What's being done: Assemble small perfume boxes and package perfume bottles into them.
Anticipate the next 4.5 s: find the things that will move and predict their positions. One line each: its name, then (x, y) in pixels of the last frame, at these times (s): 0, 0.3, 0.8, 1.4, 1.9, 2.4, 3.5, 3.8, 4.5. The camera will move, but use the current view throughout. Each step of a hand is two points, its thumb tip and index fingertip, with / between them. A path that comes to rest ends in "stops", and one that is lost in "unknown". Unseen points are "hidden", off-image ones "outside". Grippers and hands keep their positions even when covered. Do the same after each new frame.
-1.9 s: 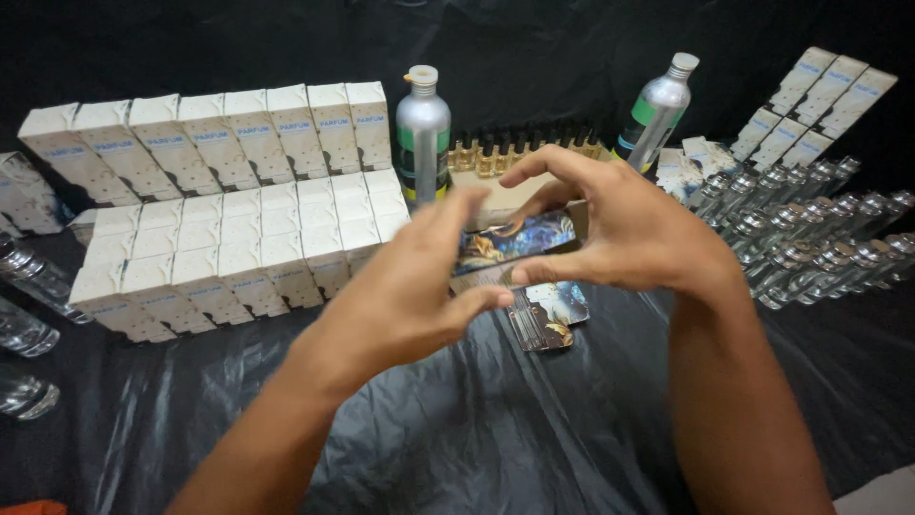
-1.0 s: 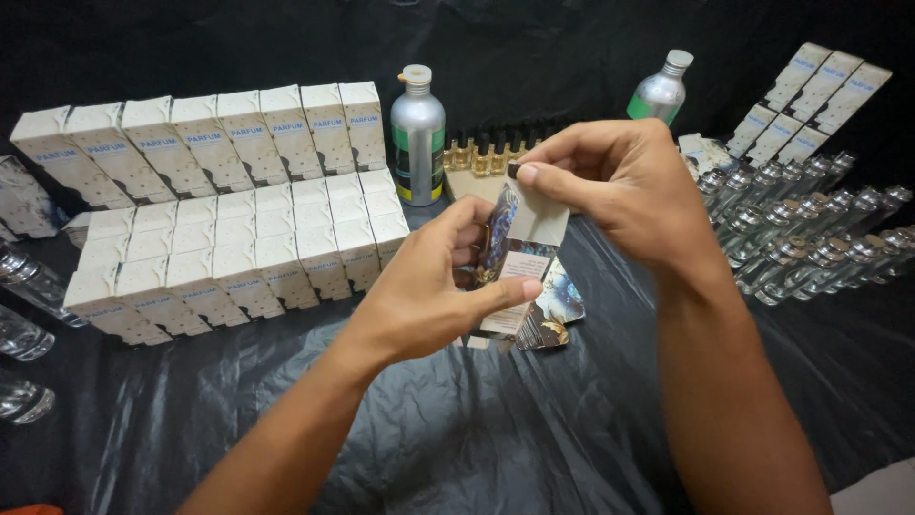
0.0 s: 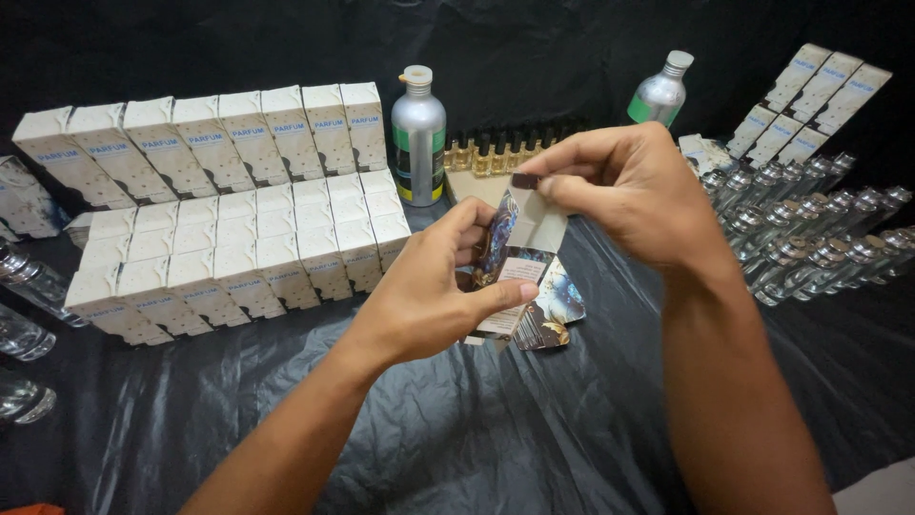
printed perfume box: (515, 265) (517, 266) (518, 268) (519, 268) (515, 266) (511, 245) (506, 253) (502, 252) (495, 250)
left hand: (542, 291)/(512, 243) (543, 295)/(512, 247) (544, 296)/(513, 250) (544, 297)/(518, 250) (539, 293)/(512, 250) (534, 281)/(514, 215) (531, 261)/(514, 207) (528, 259)/(500, 204) (524, 259)/(471, 196)
right hand: (539, 184)/(517, 174) (521, 184)/(517, 181) (515, 182)/(521, 188) (512, 184)/(519, 192) (534, 200)/(513, 168) (549, 159)/(563, 118) (562, 126)/(556, 104) (525, 167)/(522, 158) (523, 202)/(524, 195)

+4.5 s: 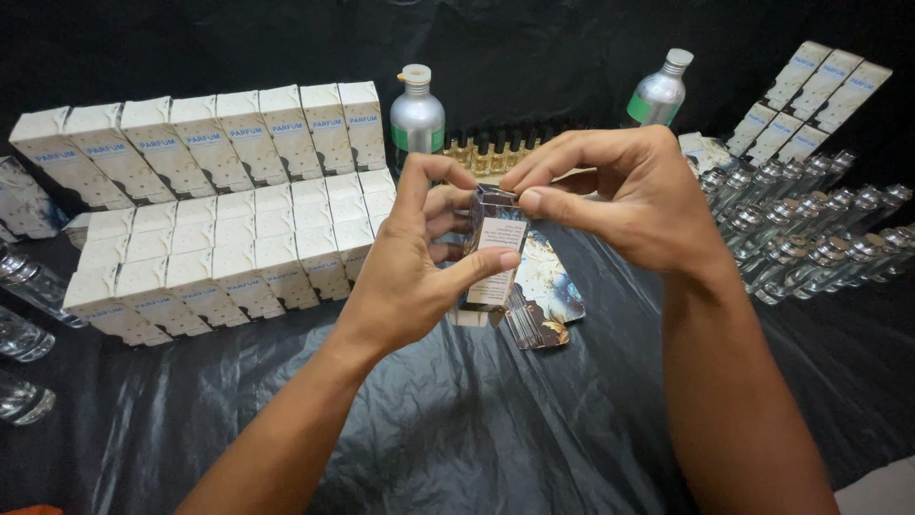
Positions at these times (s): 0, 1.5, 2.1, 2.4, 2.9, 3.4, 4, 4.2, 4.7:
printed perfume box: (493, 250) (506, 244) (474, 227) (483, 214) (482, 239) (445, 296) (433, 320) stops
small yellow perfume bottle with black cap: hidden hidden hidden (487, 142) (486, 145) (473, 160) (433, 277) (439, 279) (435, 300)
left hand: (522, 259)/(469, 196) (520, 270)/(502, 229) (490, 250)/(459, 203) (496, 232)/(470, 192) (496, 261)/(468, 223) (459, 318)/(435, 280) (450, 334)/(424, 300) (447, 338)/(417, 267) (450, 342)/(433, 268)
right hand: (521, 202)/(522, 195) (544, 150)/(554, 80) (497, 144)/(489, 135) (496, 143)/(475, 132) (489, 133)/(483, 124) (492, 134)/(484, 108) (437, 268)/(435, 248) (447, 265)/(443, 244) (452, 296)/(445, 280)

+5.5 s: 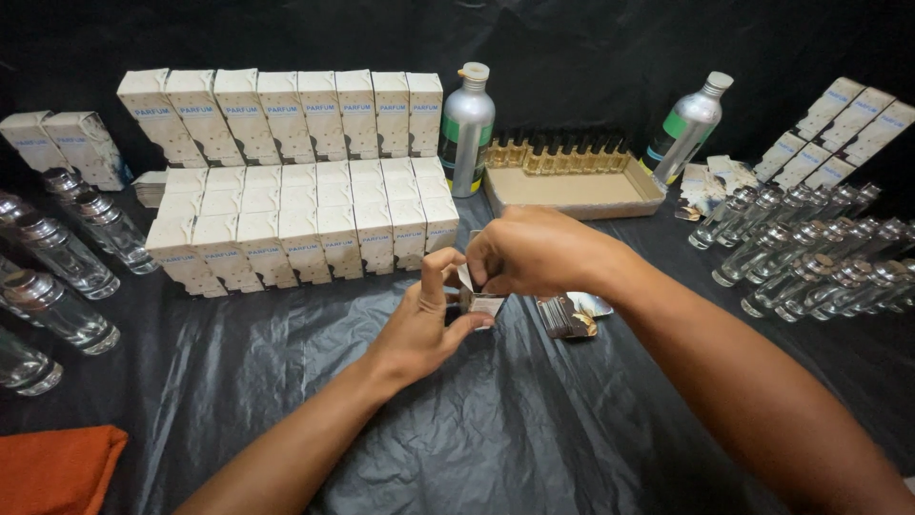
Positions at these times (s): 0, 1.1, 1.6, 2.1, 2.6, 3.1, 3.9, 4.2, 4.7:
printed perfume box: (482, 300) (483, 292) (482, 292) (482, 291) (479, 289) (482, 290) (471, 125) (439, 117) (427, 130)
left hand: (487, 316)/(465, 261) (484, 308)/(480, 267) (484, 298)/(480, 270) (483, 299)/(465, 269) (474, 290)/(475, 273) (482, 309)/(482, 255) (432, 183)/(425, 163) (427, 155)/(422, 137) (416, 148)/(411, 129)
right hand: (490, 290)/(481, 285) (506, 287)/(496, 268) (501, 261)/(495, 251) (495, 279)/(496, 272) (502, 283)/(491, 276) (487, 295)/(494, 261) (481, 118)/(489, 90) (450, 113)/(450, 86) (446, 125)/(435, 100)

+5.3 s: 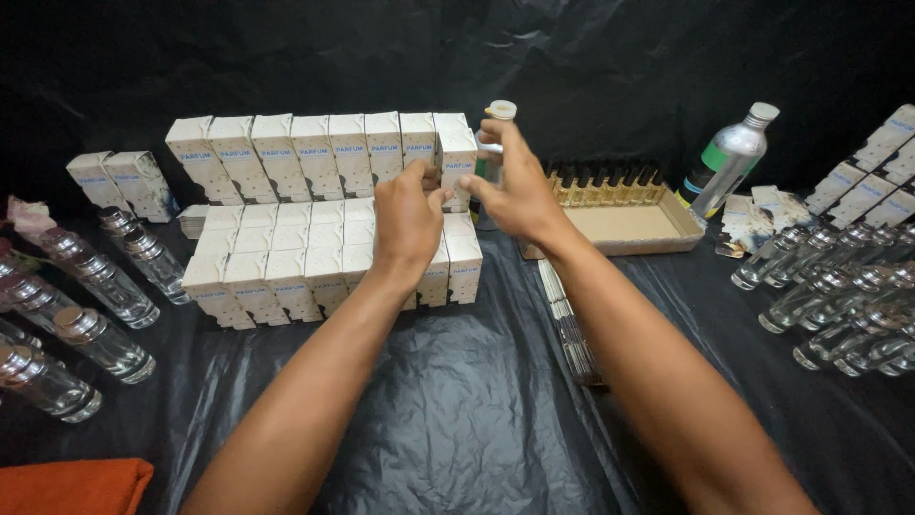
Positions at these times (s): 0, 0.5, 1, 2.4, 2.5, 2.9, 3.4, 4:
printed perfume box: (597, 332) (597, 332) (597, 332) (622, 325) (624, 324) (636, 295) (719, 240) (647, 224)
left hand: (449, 189)/(438, 170) (453, 195)/(445, 174) (450, 196)/(442, 173) (591, 327)/(591, 329) (592, 326)/(593, 327) (612, 298)/(600, 280) (658, 251)/(604, 187) (608, 257)/(594, 190)
right hand: (463, 179)/(482, 124) (450, 194)/(454, 167) (451, 193)/(455, 173) (606, 326)/(627, 313) (609, 327)/(628, 313) (621, 285)/(634, 282) (606, 305)/(600, 197) (580, 287)/(591, 151)

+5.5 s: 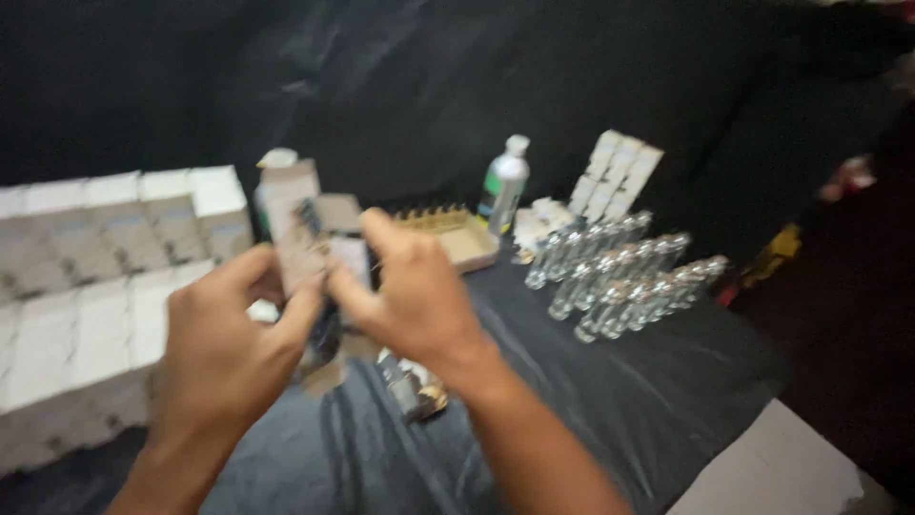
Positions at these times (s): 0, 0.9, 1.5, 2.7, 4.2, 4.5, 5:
printed perfume box: (322, 269) (306, 255) (305, 260) (290, 256) (325, 306) (322, 306) (305, 276)
left hand: (316, 276)/(306, 299) (289, 257)/(288, 254) (295, 268)/(276, 254) (280, 252)/(250, 257) (347, 326)/(330, 267) (346, 331)/(326, 277) (327, 294)/(294, 249)
right hand: (336, 269)/(363, 262) (317, 294)/(314, 257) (337, 245)/(315, 241) (319, 252)/(335, 264) (333, 339)/(347, 275) (367, 233)/(372, 197) (349, 307)/(336, 256)

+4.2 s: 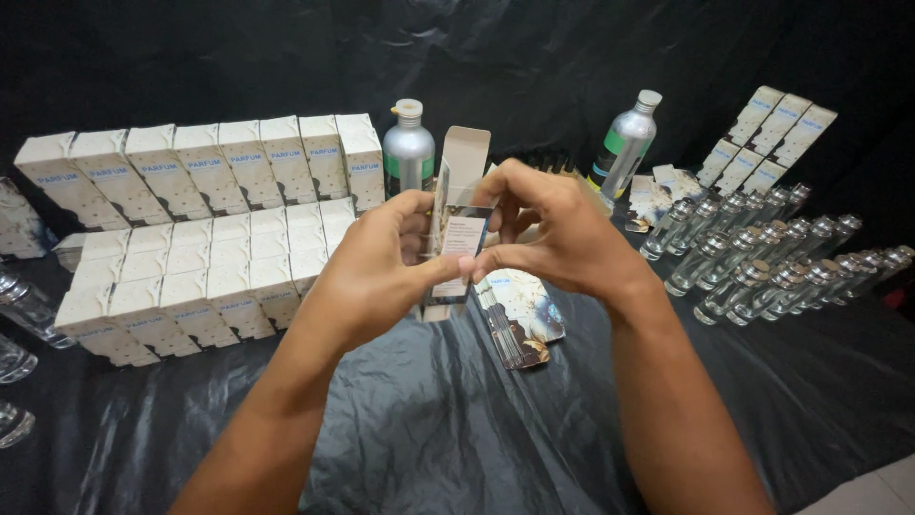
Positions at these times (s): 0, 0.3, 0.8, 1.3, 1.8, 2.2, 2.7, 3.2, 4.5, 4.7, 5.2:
printed perfume box: (457, 243) (454, 243) (444, 212) (480, 270) (483, 277) (485, 281) (487, 285) (485, 281) (481, 282) (482, 282) (453, 219)
left hand: (479, 263)/(463, 207) (476, 269)/(457, 217) (465, 230)/(433, 186) (493, 308)/(484, 252) (498, 312)/(488, 264) (498, 319)/(489, 268) (499, 322)/(489, 274) (497, 320)/(484, 274) (495, 318)/(477, 275) (492, 324)/(482, 278) (472, 241)/(418, 182)
right hand: (462, 275)/(481, 216) (511, 172)/(519, 137) (485, 245)/(471, 197) (508, 168)/(504, 205) (501, 202)/(487, 196) (484, 201)/(487, 208) (487, 205)/(493, 209) (502, 209)/(492, 203) (499, 221)/(484, 201) (504, 211)/(488, 201) (474, 264)/(467, 206)

